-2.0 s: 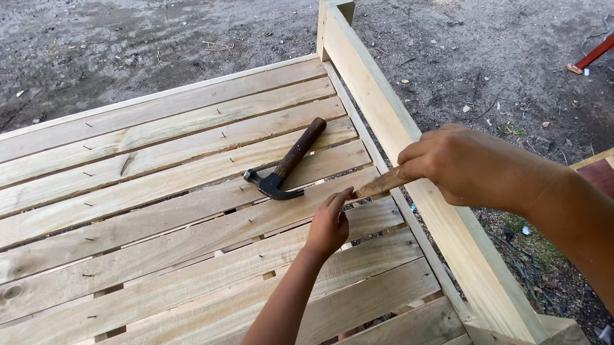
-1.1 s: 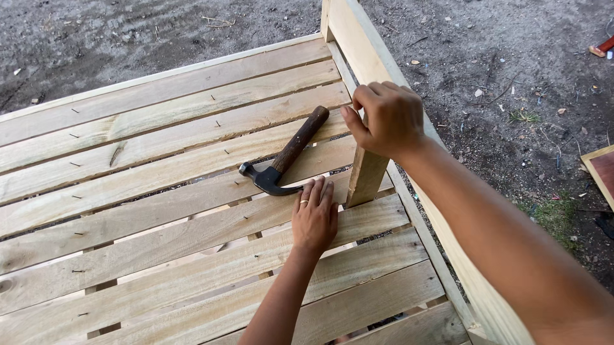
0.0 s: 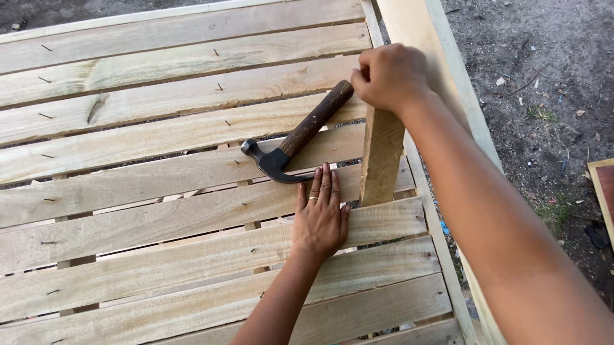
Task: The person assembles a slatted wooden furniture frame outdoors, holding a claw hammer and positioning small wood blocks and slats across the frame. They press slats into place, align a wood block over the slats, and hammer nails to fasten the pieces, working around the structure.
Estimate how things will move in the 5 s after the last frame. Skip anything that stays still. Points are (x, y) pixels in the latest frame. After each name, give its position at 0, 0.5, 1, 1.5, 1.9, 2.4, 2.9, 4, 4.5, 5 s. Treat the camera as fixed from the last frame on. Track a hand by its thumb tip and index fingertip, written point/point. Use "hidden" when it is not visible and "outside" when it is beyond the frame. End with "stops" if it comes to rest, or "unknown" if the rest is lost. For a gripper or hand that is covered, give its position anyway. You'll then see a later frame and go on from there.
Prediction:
claw hammer with dark wooden handle: (298, 140) (298, 140) (298, 140) (298, 140) (298, 140) (298, 140) (298, 140) (350, 199) outside (388, 328)
short tapered wood block: (383, 142) (375, 143) (441, 166) (398, 139) (397, 142) (393, 130) (357, 242) (191, 292) (207, 274) (207, 274)
left hand: (348, 203)/(332, 169) (347, 205)/(330, 169) (350, 210)/(332, 172) (354, 207)/(337, 170) (350, 201)/(333, 166) (375, 257)/(357, 208) (293, 240)/(295, 222) (254, 254)/(242, 228) (370, 238)/(360, 201) (385, 254)/(372, 201)
right hand: (352, 66)/(363, 75) (330, 61)/(335, 63) (461, 102)/(462, 130) (346, 72)/(355, 53) (337, 72)/(350, 76) (353, 44)/(363, 58) (443, 175)/(443, 192) (359, 213)/(370, 191) outside/(382, 323) (405, 246)/(431, 220)

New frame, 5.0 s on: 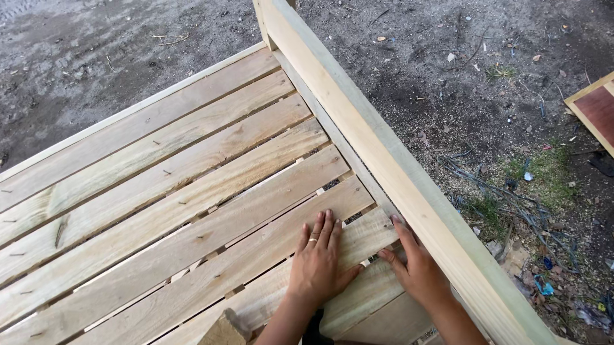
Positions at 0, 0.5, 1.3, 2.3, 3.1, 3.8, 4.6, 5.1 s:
claw hammer with dark wooden handle: (331, 341) (331, 341) (331, 341) (410, 299) (405, 309) (420, 311) outside outside
short tapered wood block: (221, 334) (221, 334) (221, 334) (221, 334) (221, 334) (221, 334) (221, 334) outside
left hand: (363, 266)/(336, 218) (360, 261)/(337, 219) (354, 253)/(342, 216) (328, 237)/(314, 207) (327, 238)/(313, 206) (327, 237)/(320, 207) (367, 316)/(369, 284) outside
right hand: (381, 252)/(397, 218) (382, 247)/(394, 219) (382, 314)/(395, 269) (409, 278)/(424, 266) (402, 278)/(417, 270) (407, 280)/(419, 278) outside outside

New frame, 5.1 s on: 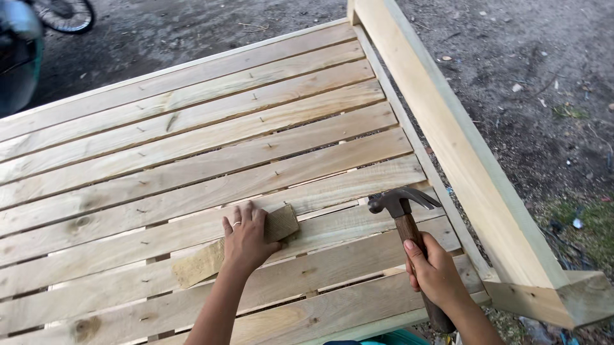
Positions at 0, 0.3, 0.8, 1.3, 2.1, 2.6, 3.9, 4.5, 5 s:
claw hammer with dark wooden handle: (413, 241) (428, 231) (489, 239) (495, 193) (468, 225) (514, 234) (498, 232) stops
short tapered wood block: (235, 247) (275, 180) (381, 155) (370, 148) (283, 135) stops
left hand: (284, 248)/(263, 211) (304, 194)/(265, 162) (399, 139)/(378, 130) (378, 105)/(353, 115) (243, 128)/(244, 143) (407, 228)/(371, 179) (415, 225)/(394, 188) stops
right hand: (407, 243)/(404, 248) (420, 229)/(419, 237) (480, 239)/(471, 244) (480, 203)/(477, 207) (455, 230)/(449, 231) (492, 241)/(491, 237) (478, 248)/(482, 243) stops

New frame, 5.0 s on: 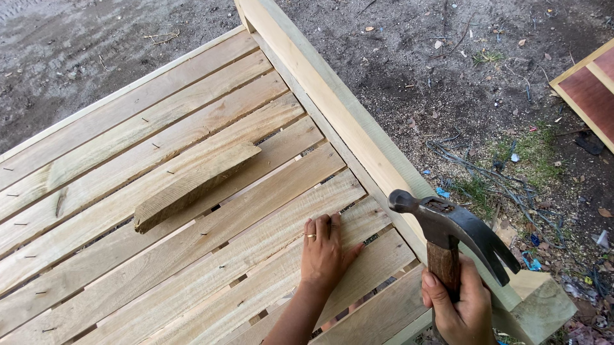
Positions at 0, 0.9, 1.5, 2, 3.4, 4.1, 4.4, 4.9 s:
claw hammer with dark wooden handle: (444, 264) (445, 265) (445, 262) (445, 265) (412, 253) (403, 241) (401, 231) (378, 206)
left hand: (363, 245)/(333, 213) (368, 248)/(336, 216) (366, 247)/(335, 215) (366, 247)/(334, 215) (337, 226)/(321, 198) (337, 226)/(324, 197) (333, 224)/(315, 194) (293, 212)/(267, 185)
right hand: (429, 274)/(431, 261) (430, 275)/(434, 262) (429, 274)/(434, 268) (429, 277)/(433, 268) (400, 264)/(418, 243) (393, 255)/(410, 244) (393, 242)/(410, 235) (367, 208)/(382, 205)

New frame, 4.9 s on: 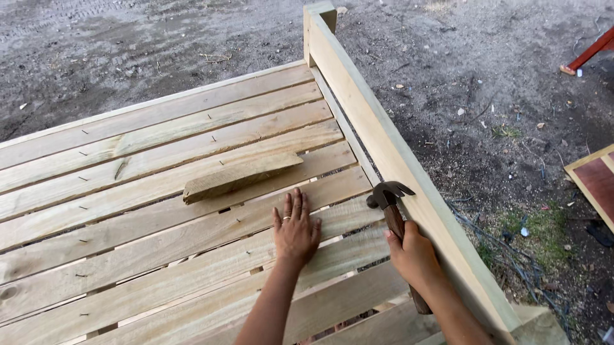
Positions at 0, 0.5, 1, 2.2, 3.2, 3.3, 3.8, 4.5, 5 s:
claw hammer with dark wooden handle: (397, 230) (378, 196) (360, 166) (352, 164) (352, 171) (356, 169) stops
short tapered wood block: (242, 176) (242, 176) (242, 176) (263, 204) (256, 196) stops
left hand: (321, 220)/(303, 192) (317, 216)/(302, 189) (318, 214)/(300, 185) (280, 195)/(244, 179) (295, 186)/(273, 162) (295, 185)/(273, 162) (295, 186)/(273, 163) (296, 187)/(274, 164) (290, 181)/(274, 162)
right hand: (387, 230)/(400, 230) (367, 202)/(383, 201) (348, 161)/(366, 159) (341, 168)/(357, 170) (338, 183)/(355, 165) (341, 182)/(356, 166) (344, 194)/(355, 182) (347, 195)/(356, 185) (353, 191)/(359, 195)

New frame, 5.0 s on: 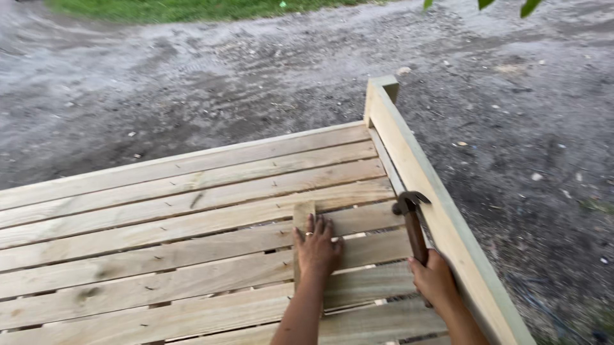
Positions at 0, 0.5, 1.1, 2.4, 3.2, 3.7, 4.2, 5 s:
claw hammer with dark wooden handle: (415, 237) (414, 233) (408, 193) (377, 150) (370, 247) (378, 254) (377, 255) (363, 259)
short tapered wood block: (306, 250) (306, 252) (306, 249) (312, 255) (300, 247) (190, 294) outside (241, 343)
left hand: (342, 238)/(328, 216) (333, 236)/(327, 218) (332, 234)/(328, 217) (316, 214)/(308, 192) (319, 245)/(280, 233) (224, 303)/(210, 289) outside/(252, 338) outside/(232, 322)
right hand: (406, 258)/(412, 263) (410, 247)/(423, 256) (401, 214)/(413, 222) (369, 159)/(377, 171) (367, 265)/(371, 275) (368, 269)/(373, 279) (369, 269)/(374, 278) (352, 251)/(356, 267)

